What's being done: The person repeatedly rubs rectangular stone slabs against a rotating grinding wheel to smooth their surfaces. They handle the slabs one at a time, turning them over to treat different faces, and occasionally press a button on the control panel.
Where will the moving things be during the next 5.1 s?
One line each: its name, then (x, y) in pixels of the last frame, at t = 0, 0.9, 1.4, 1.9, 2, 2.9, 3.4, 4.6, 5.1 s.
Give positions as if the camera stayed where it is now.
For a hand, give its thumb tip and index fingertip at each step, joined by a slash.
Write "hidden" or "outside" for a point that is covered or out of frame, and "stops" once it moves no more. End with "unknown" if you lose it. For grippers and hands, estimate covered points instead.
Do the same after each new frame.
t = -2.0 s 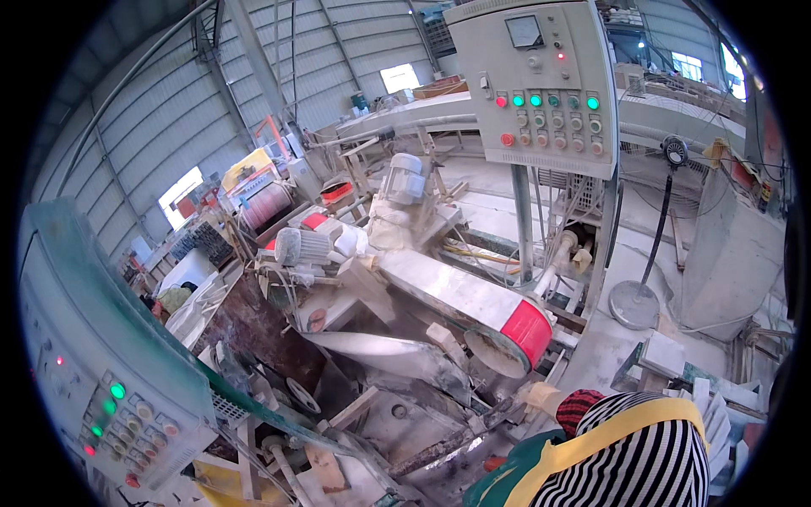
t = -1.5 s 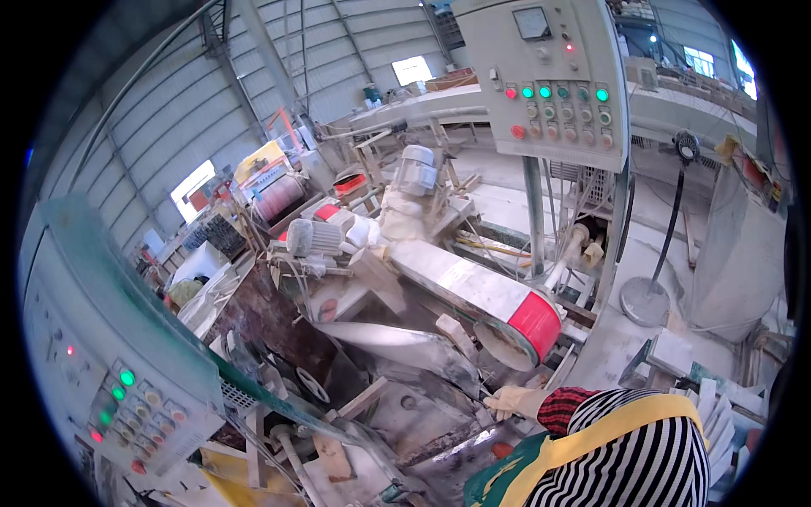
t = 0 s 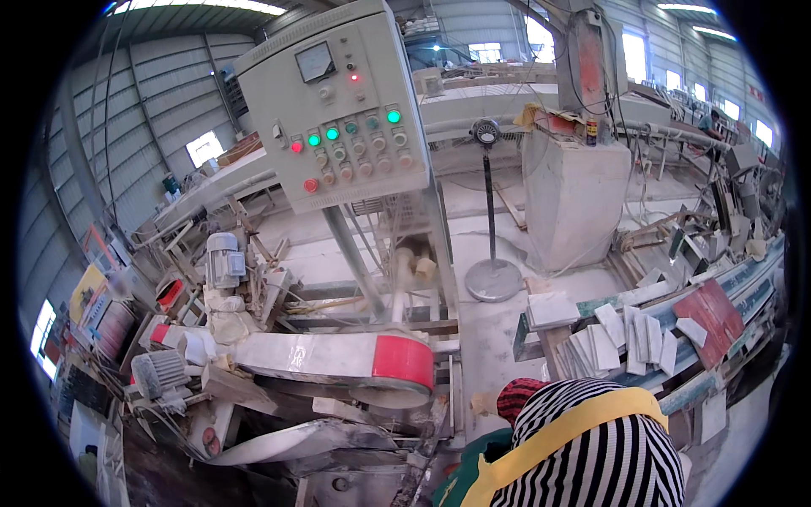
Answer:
white rectangular stone slab: hidden hidden (372, 476) outside outside (359, 421) (373, 356) hidden hidden
left hand: outside outside (372, 495)/(361, 490) outside outside outside unknown
right hand: (471, 417)/(472, 414) (406, 477)/(404, 478) (376, 476)/(359, 472) (358, 500)/(344, 491) outside/(353, 502) (377, 428)/(365, 417) (378, 369)/(381, 354) (447, 406)/(444, 404) (417, 456)/(405, 454)

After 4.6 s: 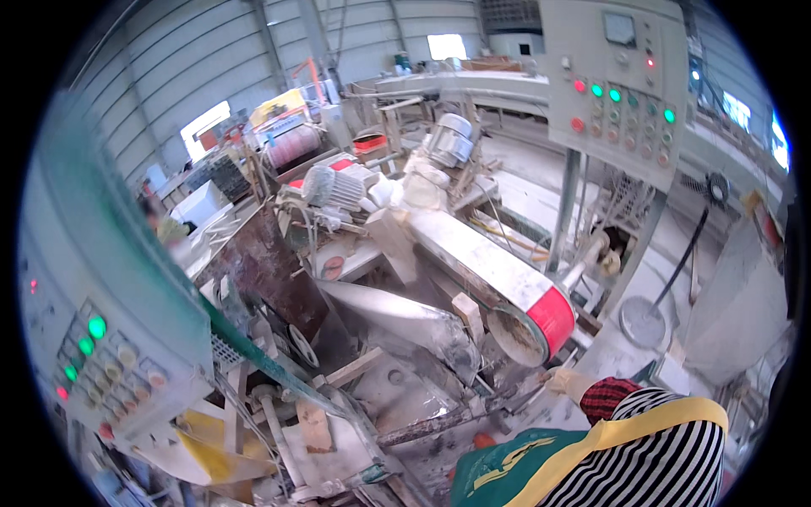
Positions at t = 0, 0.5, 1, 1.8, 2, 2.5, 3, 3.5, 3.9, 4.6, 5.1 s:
white rectangular stone slab: hidden hidden hidden (492, 344) (541, 310) (538, 303) (538, 300) hidden hidden hidden hidden
left hand: outside outside outside (403, 467)/(389, 447) outside outside outside outside outside stops
right hand: (544, 386)/(542, 382) (486, 403)/(478, 395) (502, 429)/(497, 424) (494, 358)/(495, 338) (539, 319)/(553, 303) (534, 314)/(548, 300) (518, 327)/(521, 313) (529, 389)/(526, 384) (511, 389)/(505, 383) (526, 388)/(522, 380) (514, 390)/(506, 382)

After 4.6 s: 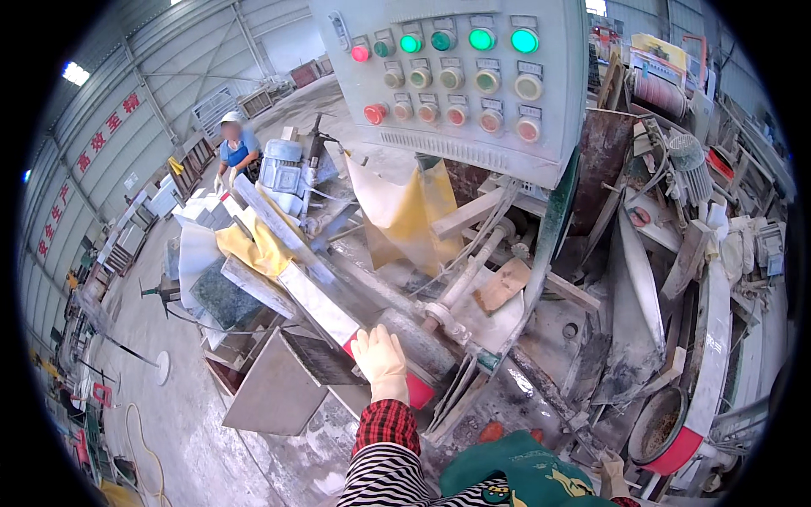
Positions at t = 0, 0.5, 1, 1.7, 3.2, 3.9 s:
left hand: (395, 336)/(385, 333) (399, 339)/(390, 337) (404, 343)/(393, 338) (409, 350)/(394, 337) (427, 365)/(409, 348) (436, 372)/(416, 352)
right hand: (602, 456)/(607, 449) (600, 446)/(606, 435) (597, 456)/(601, 447) (595, 455)/(598, 445) (590, 454)/(594, 443) (594, 444)/(597, 434)

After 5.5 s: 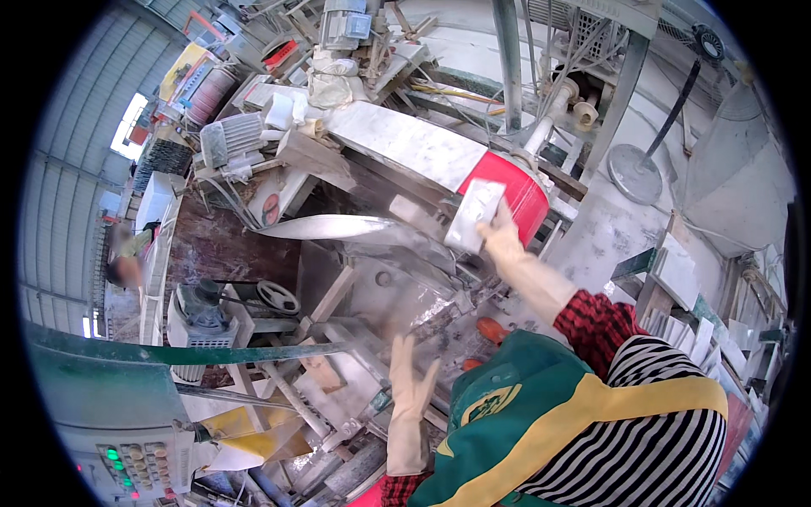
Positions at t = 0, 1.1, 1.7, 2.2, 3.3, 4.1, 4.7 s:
white rectangular stone slab: (474, 215) (488, 172) hidden hidden hidden hidden hidden
white rectangular stone slab: hidden hidden hidden (373, 484) (498, 181) (494, 179) hidden
left hand: (437, 364)/(411, 338) (328, 477)/(321, 478) (344, 493)/outside (383, 473)/(362, 481) (363, 488)/(335, 490) (340, 489)/(327, 497) (342, 494)/(334, 502)
right hand: (476, 228)/(489, 196) (503, 220)/(504, 205) (515, 276)/(510, 267) (447, 343)/(439, 334) (497, 193)/(518, 168) (502, 264)/(506, 235) (503, 298)/(492, 283)

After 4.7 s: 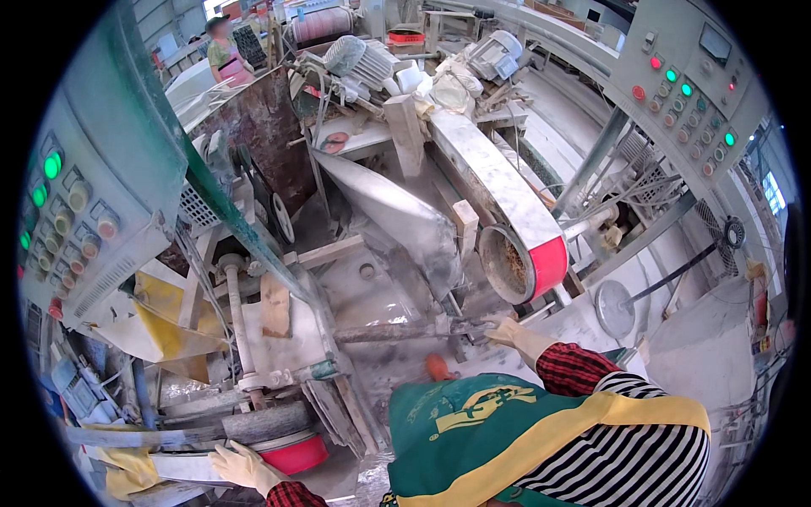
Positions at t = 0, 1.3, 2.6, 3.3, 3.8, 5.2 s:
white rectangular stone slab: hidden hidden hidden (320, 376) (504, 259) (534, 239)
left hand: (231, 445)/(216, 449) (240, 441)/(229, 446) (237, 447)/(217, 454) (346, 374)/(319, 362) (363, 359)/(343, 329) (223, 454)/(203, 452)
right hand: (485, 335)/(480, 320) (485, 348)/(481, 333) (473, 344)/(467, 328) (425, 325)/(418, 316) (509, 269)/(525, 253) (523, 285)/(539, 277)

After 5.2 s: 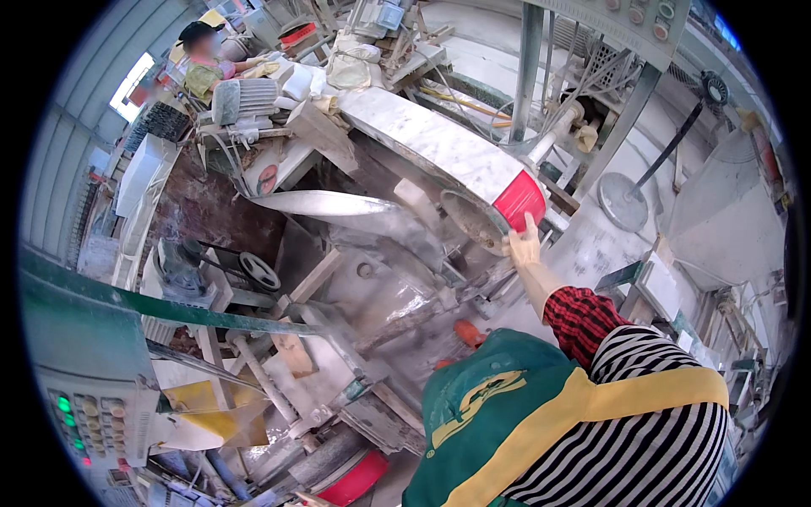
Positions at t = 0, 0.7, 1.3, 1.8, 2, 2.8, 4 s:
white rectangular stone slab: hidden hidden hidden hidden hidden (346, 441) (509, 186)
left hand: (305, 499)/(288, 505) (308, 487)/(307, 493) (311, 483)/(305, 490) (300, 490)/(291, 504) (300, 497)/(292, 506) (369, 439)/(337, 437) (328, 486)/(316, 485)
right hand: (506, 232)/(521, 215) (475, 308)/(464, 295) (501, 308)/(494, 296) (495, 303)/(485, 291) (497, 297)/(489, 286) (412, 351)/(403, 340) (503, 198)/(529, 181)

